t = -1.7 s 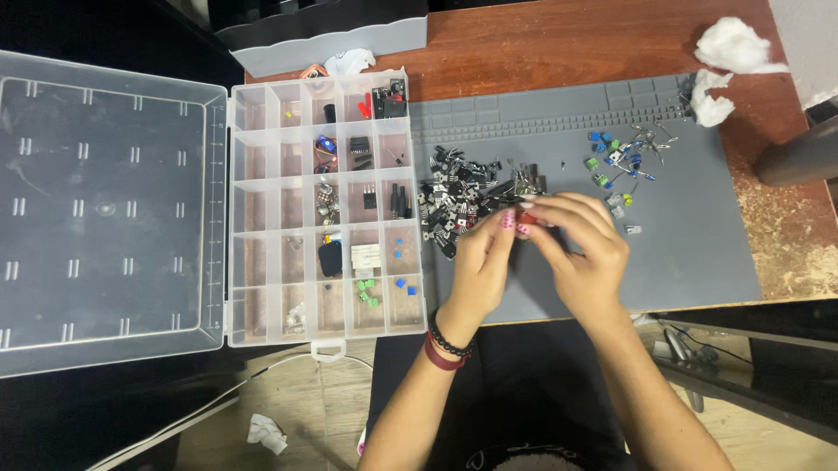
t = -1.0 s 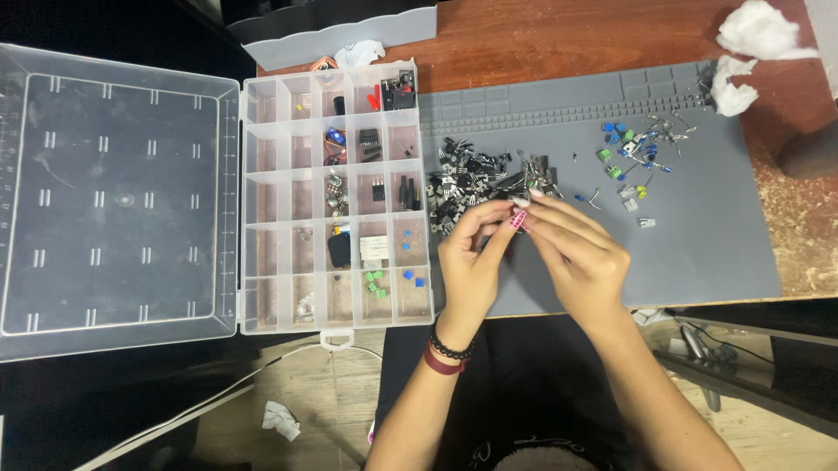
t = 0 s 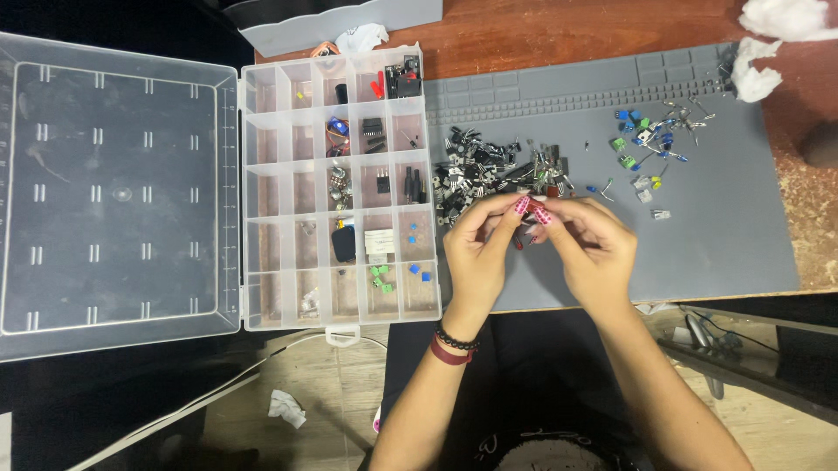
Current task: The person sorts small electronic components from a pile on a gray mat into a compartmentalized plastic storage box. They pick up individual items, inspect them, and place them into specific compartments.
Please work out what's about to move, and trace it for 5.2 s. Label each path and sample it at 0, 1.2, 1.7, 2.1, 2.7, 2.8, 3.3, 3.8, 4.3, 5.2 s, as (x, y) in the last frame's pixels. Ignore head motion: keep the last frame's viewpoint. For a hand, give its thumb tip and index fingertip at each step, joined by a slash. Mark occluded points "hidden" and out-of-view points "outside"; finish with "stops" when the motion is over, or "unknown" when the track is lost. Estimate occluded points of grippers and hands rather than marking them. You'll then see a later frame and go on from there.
red film capacitor: (534, 207) (572, 206) (568, 209) (543, 212) (555, 211) (557, 210) (567, 209) hidden hidden (421, 236)
left hand: (526, 213)/(526, 201) (554, 231)/(567, 201) (553, 228)/(568, 209) (531, 220)/(535, 207) (539, 235)/(538, 231) (538, 233)/(539, 225) (533, 227)/(547, 233) (559, 245)/(554, 225) (557, 236)/(560, 245) (537, 228)/(549, 238)
right hand: (544, 222)/(544, 209) (565, 215)/(571, 209) (570, 218)/(554, 234) (553, 228)/(562, 210) (539, 245)/(539, 224) (539, 244)/(543, 222) (581, 203)/(575, 209) (410, 244)/(404, 235) (401, 244)/(398, 234) (582, 238)/(594, 220)

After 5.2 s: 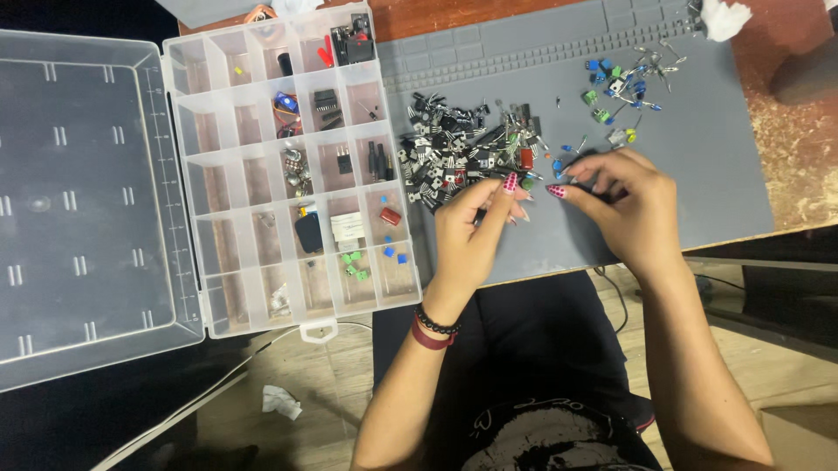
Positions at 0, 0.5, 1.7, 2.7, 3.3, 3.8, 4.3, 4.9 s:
small blue disc capacitor: (558, 174) (558, 174) (560, 169) (515, 180) (492, 190) (503, 193) (513, 198) (518, 199)
left hand: (514, 194)/(528, 204) (516, 192)/(531, 203) (506, 188)/(522, 191) (513, 191)/(518, 176) (488, 187)/(494, 187) (501, 190)/(508, 198) (511, 195)/(517, 198) (517, 200)/(522, 198)
right hand: (561, 201)/(572, 180) (560, 193)/(572, 179) (567, 183)/(575, 180) (521, 192)/(511, 171) (506, 203)/(515, 181) (513, 202)/(515, 189) (525, 202)/(523, 195) (533, 195)/(536, 191)

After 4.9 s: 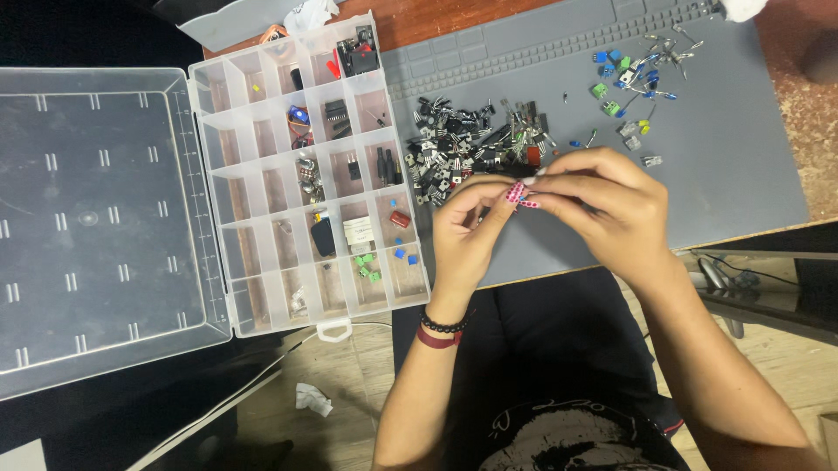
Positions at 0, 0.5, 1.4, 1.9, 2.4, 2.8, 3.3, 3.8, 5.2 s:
small blue disc capacitor: (521, 199) (520, 201) (533, 186) (532, 185) (527, 183) (557, 171) (542, 167) (546, 177) (520, 179)
left hand: (518, 200)/(523, 198) (516, 202)/(523, 204) (518, 203)/(537, 198) (524, 205)/(535, 192) (507, 193)/(528, 205) (503, 189)/(519, 210) (529, 197)/(534, 171) (529, 196)/(532, 183) (515, 194)/(518, 182)
right hand: (531, 195)/(533, 192) (528, 203)/(533, 200) (544, 186)/(549, 185) (539, 187)/(544, 186) (543, 190)/(545, 189) (562, 180)/(573, 188) (551, 178)/(575, 176) (544, 193)/(557, 191) (527, 194)/(532, 179)

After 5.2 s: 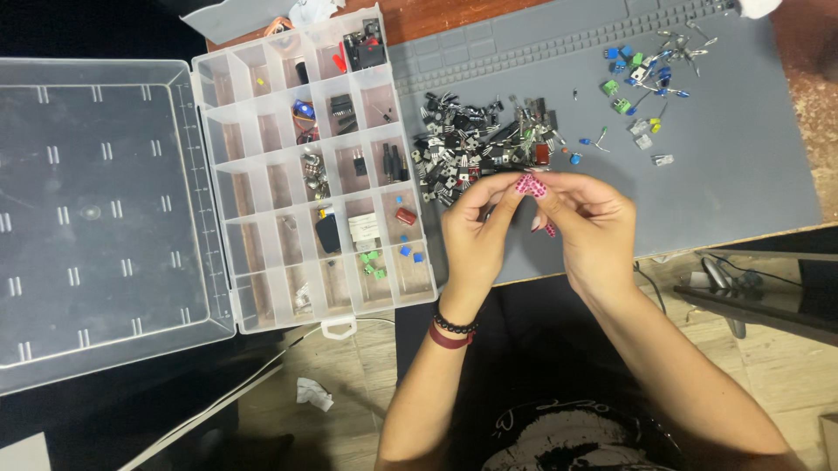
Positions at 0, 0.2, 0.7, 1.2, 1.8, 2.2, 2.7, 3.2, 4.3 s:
small blue disc capacitor: (529, 177) (565, 156) (424, 221) (421, 227) stops
small blue disc capacitor: (575, 158) (575, 158) (575, 158) (575, 158) (575, 158) (575, 158) (575, 158) (583, 157) (519, 178)
left hand: (523, 191)/(527, 180) (502, 185)/(511, 175) (506, 209)/(519, 190) (520, 186)/(509, 195) (504, 199)/(504, 188) (507, 193)/(516, 186) (507, 189)/(516, 185) (505, 191)/(514, 187) (508, 186)/(526, 192)
right hand: (535, 192)/(540, 177) (566, 175)/(567, 159) (435, 235)/(451, 233) (446, 209)/(463, 200) (439, 223)/(435, 210) (580, 175)/(595, 159) (575, 182)/(586, 161) (585, 174)/(595, 169) (533, 193)/(536, 171)

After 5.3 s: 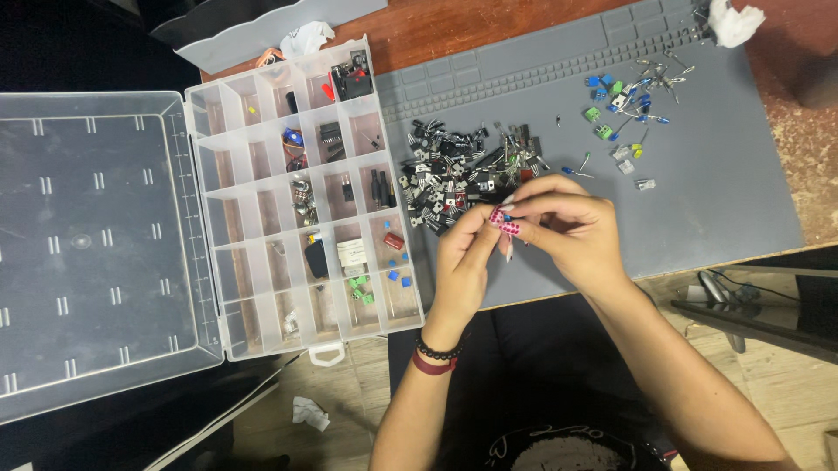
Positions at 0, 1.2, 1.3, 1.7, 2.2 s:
small blue disc capacitor: (505, 217) (510, 204) (509, 206) (499, 205) (520, 196)
left hand: (499, 221)/(518, 236) (499, 218)/(517, 231) (499, 218)/(516, 233) (489, 215)/(509, 226) (513, 222)/(524, 212)
right hand: (506, 234)/(512, 217) (511, 215)/(515, 213) (511, 217)/(515, 212) (504, 221)/(507, 210) (528, 200)/(526, 208)

